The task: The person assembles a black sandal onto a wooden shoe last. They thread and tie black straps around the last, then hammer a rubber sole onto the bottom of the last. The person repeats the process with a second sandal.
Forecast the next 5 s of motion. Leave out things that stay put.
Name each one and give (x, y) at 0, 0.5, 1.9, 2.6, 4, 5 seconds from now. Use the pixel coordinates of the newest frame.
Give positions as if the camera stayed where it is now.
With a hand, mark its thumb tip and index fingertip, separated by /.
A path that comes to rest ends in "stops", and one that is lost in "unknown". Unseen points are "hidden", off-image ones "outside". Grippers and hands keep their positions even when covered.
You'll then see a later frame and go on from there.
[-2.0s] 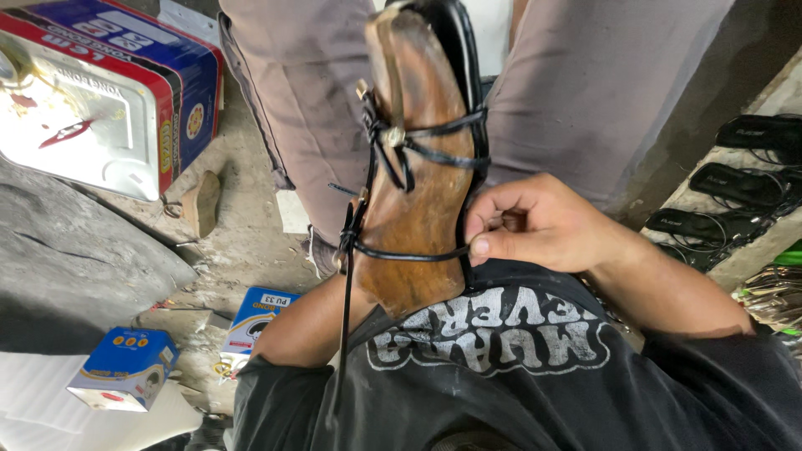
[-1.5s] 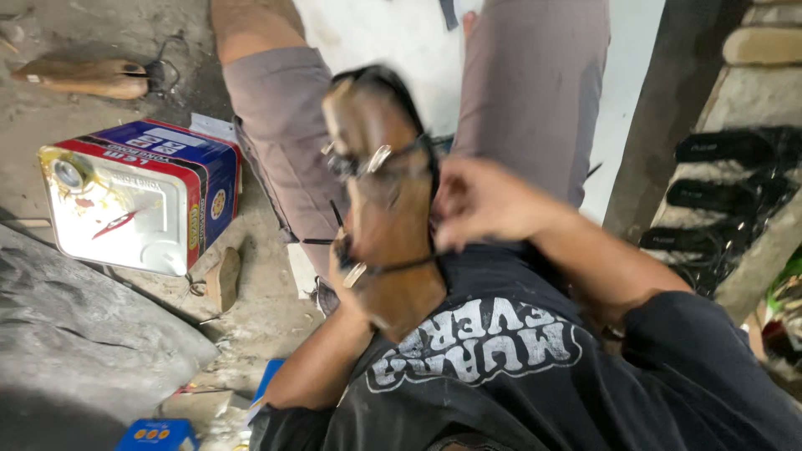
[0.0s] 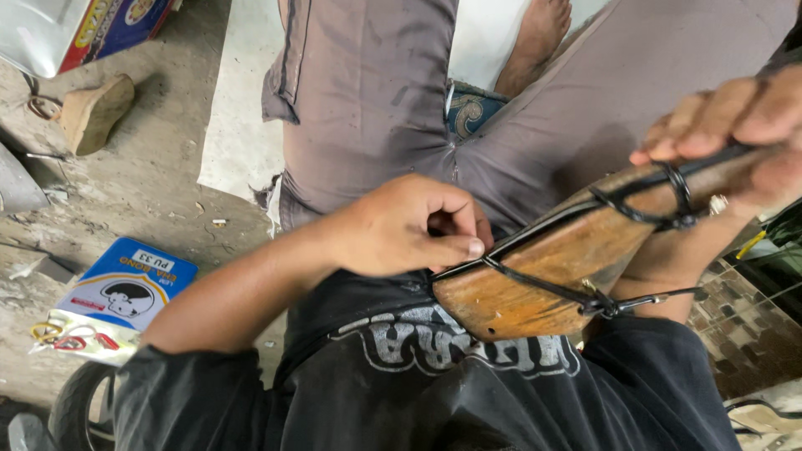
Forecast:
wooden shoe last: (570, 257) (587, 251) (458, 158) (511, 200) (566, 223) (616, 96)
black strappy sandal: (576, 213) (615, 199) (517, 154) (582, 215) (562, 182) (671, 157)
left hand: (476, 251)/(462, 248) (477, 250)/(530, 184) (364, 189)/(430, 169) (439, 272)/(515, 201) (510, 191)/(510, 209) (555, 200)/(582, 80)
right hand: (777, 184)/(757, 140) (761, 159)/(754, 118) (523, 219)/(521, 212) (523, 225)/(512, 154) (752, 116)/(713, 112) (714, 139)/(708, 122)

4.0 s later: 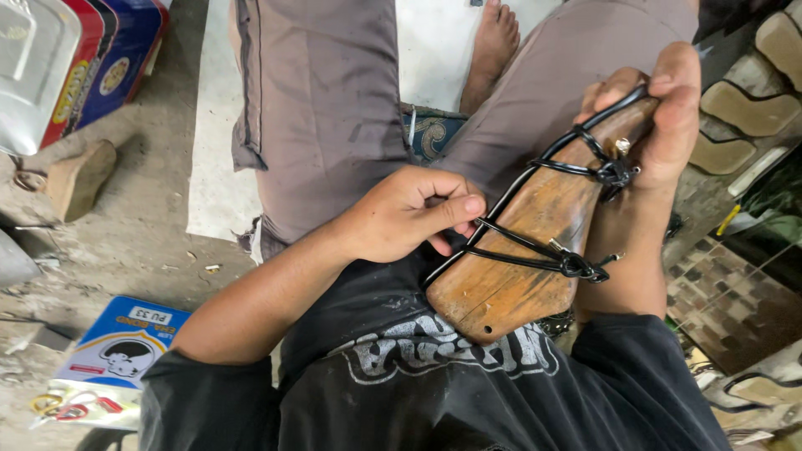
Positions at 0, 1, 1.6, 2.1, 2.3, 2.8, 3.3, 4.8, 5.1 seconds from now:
wooden shoe last: (539, 225) (553, 107) (507, 80) (528, 51) (530, 64) hidden hidden hidden hidden
black strappy sandal: (526, 188) (616, 154) (527, 137) (493, 92) (499, 99) (484, 78) (479, 79) (502, 98) (500, 91)
wooden-handled hammer: hidden hidden hidden hidden (686, 95) (543, 136) (540, 186) (530, 113) (657, 391)
left hand: (476, 203)/(481, 219) (512, 208)/(521, 96) (467, 92)/(444, 8) (408, 13)/outside (414, 17)/outside (415, 5)/outside outside (393, 9)/outside outside
right hand: (686, 107)/(653, 107) (667, 129)/(659, 115) (460, 118)/(479, 103) (559, 117)/(574, 111) (652, 131)/(675, 113) (534, 192)/(544, 155) (512, 235)/(526, 209) (533, 183)/(546, 137) (539, 275)/(542, 254)

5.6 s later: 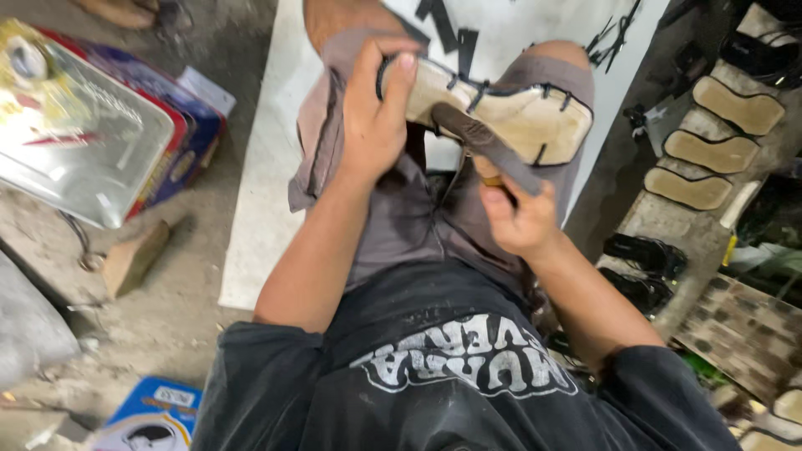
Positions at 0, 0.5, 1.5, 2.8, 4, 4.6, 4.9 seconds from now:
wooden shoe last: hidden hidden hidden (484, 108) (489, 83) (458, 55) (455, 42)
black strappy sandal: (489, 113) (479, 113) (476, 116) (469, 132) (501, 116) (475, 67) (476, 47)
wooden-handled hammer: (489, 160) (640, 338) (617, 243) (741, 336) (598, 162) hidden hidden
black rubber strip: (466, 50) (466, 50) (466, 50) (466, 50) (466, 50) (466, 50) (450, 48)
left hand: (405, 63)/(410, 54) (401, 61)/(401, 54) (403, 59)/(403, 57) (396, 88)/(394, 83) (428, 91)/(416, 68) (426, 73)/(401, 52) (433, 52)/(403, 36)
right hand: (492, 200)/(488, 174) (562, 278)/(564, 250) (572, 254)/(587, 225) (679, 280)/(644, 262) (578, 187)/(600, 151) (463, 138)/(465, 138) (440, 127)/(451, 114)

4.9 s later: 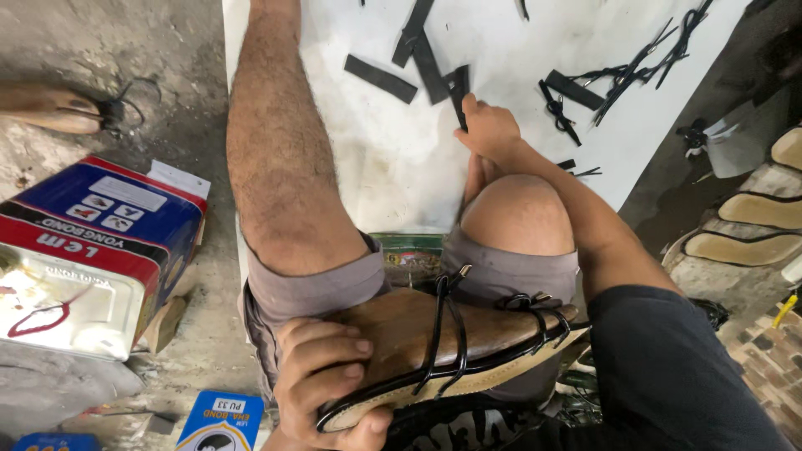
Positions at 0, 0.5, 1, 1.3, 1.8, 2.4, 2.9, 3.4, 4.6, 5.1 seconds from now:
wooden shoe last: (432, 328) (422, 278) (504, 322) (491, 336) (493, 309) (441, 299) (472, 383) hidden hidden hidden
black strappy sandal: (457, 370) (460, 392) (478, 441) (461, 449) (467, 421) (462, 392) (443, 401) (416, 360) (476, 432) (474, 403)
wooden-handled hammer: hidden hidden hidden hidden hidden hidden (537, 237) (546, 220) (512, 446) outside
black rubber strip: (460, 95) (542, 138) outside outside outside outside outside (429, 446) outside outside
left hand: (391, 411)/(350, 369) (382, 394)/(355, 365) (397, 436)/(385, 401) (394, 447)/(380, 414) (416, 412)/(378, 398) (411, 393)/(368, 391) outside/(340, 435) (409, 372)/(379, 339) (395, 436)/(374, 413) (385, 432)/(359, 399)
right hand: (455, 132)/(471, 107) (550, 141)/(549, 130) (591, 407)/(587, 395) (514, 411)/(508, 397) (484, 439)/(501, 420) (557, 404)/(590, 396) (511, 236)/(532, 214) (538, 242)/(559, 221) outside outside

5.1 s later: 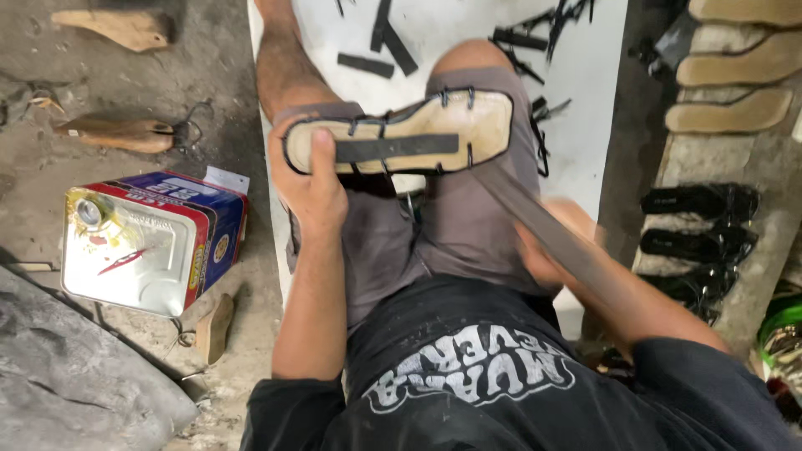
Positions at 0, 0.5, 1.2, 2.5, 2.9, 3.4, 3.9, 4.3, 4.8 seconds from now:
wooden shoe last: hidden hidden (327, 128) (425, 264) stops
black strappy sandal: (401, 135) (416, 149) (307, 141) (212, 178) (252, 174) (316, 190) (354, 154) (677, 92) (730, 172)
wooden-handled hammer: (551, 238) (537, 153) hidden hidden hidden hidden hidden (538, 210) (538, 210)
black rubber strip: (396, 148) (418, 164) hidden hidden hidden hidden hidden hidden hidden
left hand: (324, 138)/(306, 126) (410, 200)/(387, 117) (263, 138)/(327, 82) (208, 174)/(311, 108) (245, 173)/(365, 119) (163, 172)/(291, 51) (193, 74)/(304, 28) (289, 70)/(307, 55) (280, 58)/(295, 46)
right hand: (509, 226)/(509, 206) (541, 135)/(551, 112) (439, 148)/(437, 100) (427, 242)/(411, 210) (414, 200)/(411, 149) (449, 221)/(439, 219) (450, 211)/(437, 217) (591, 156)/(584, 143) (668, 172)/(667, 164)

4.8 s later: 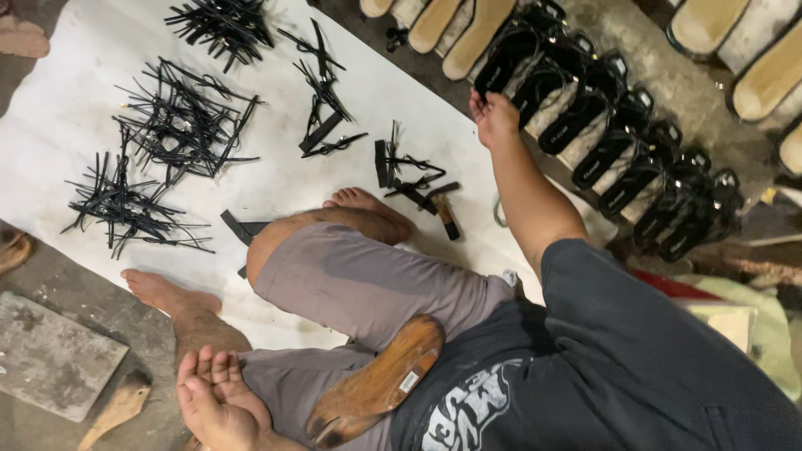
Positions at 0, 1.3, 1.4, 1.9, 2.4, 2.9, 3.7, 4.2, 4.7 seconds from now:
wooden shoe last: (376, 382) (347, 398) (339, 401) (319, 339) (383, 356) (393, 372) (377, 383) (380, 379) (389, 385)
black strappy sandal: (516, 53) (497, 89) stops
black insole with tan underside: (476, 38) (179, 387) (186, 404) (241, 304) (331, 253) (353, 280) (350, 328) (346, 335) (346, 321)
black knotted strap: (407, 163) (407, 163) (407, 163) (407, 163) hidden hidden (424, 165) (428, 157) (373, 190)
left hand: (188, 379)/(190, 353) (115, 448)/(154, 369) outside/(156, 379) (271, 399)/(270, 347) (317, 384)/(364, 319) (323, 410)/(367, 336) (333, 367)/(320, 345) (335, 362)/(316, 346) (344, 381)/(322, 357)
right hand: (489, 87)/(482, 82) (378, 400)/(320, 390) (404, 386)/(350, 381) (368, 357)/(330, 316) (345, 304)/(324, 293) (327, 317)/(316, 314) (434, 177)/(436, 176) (446, 174)/(449, 165) (383, 187)/(374, 177)

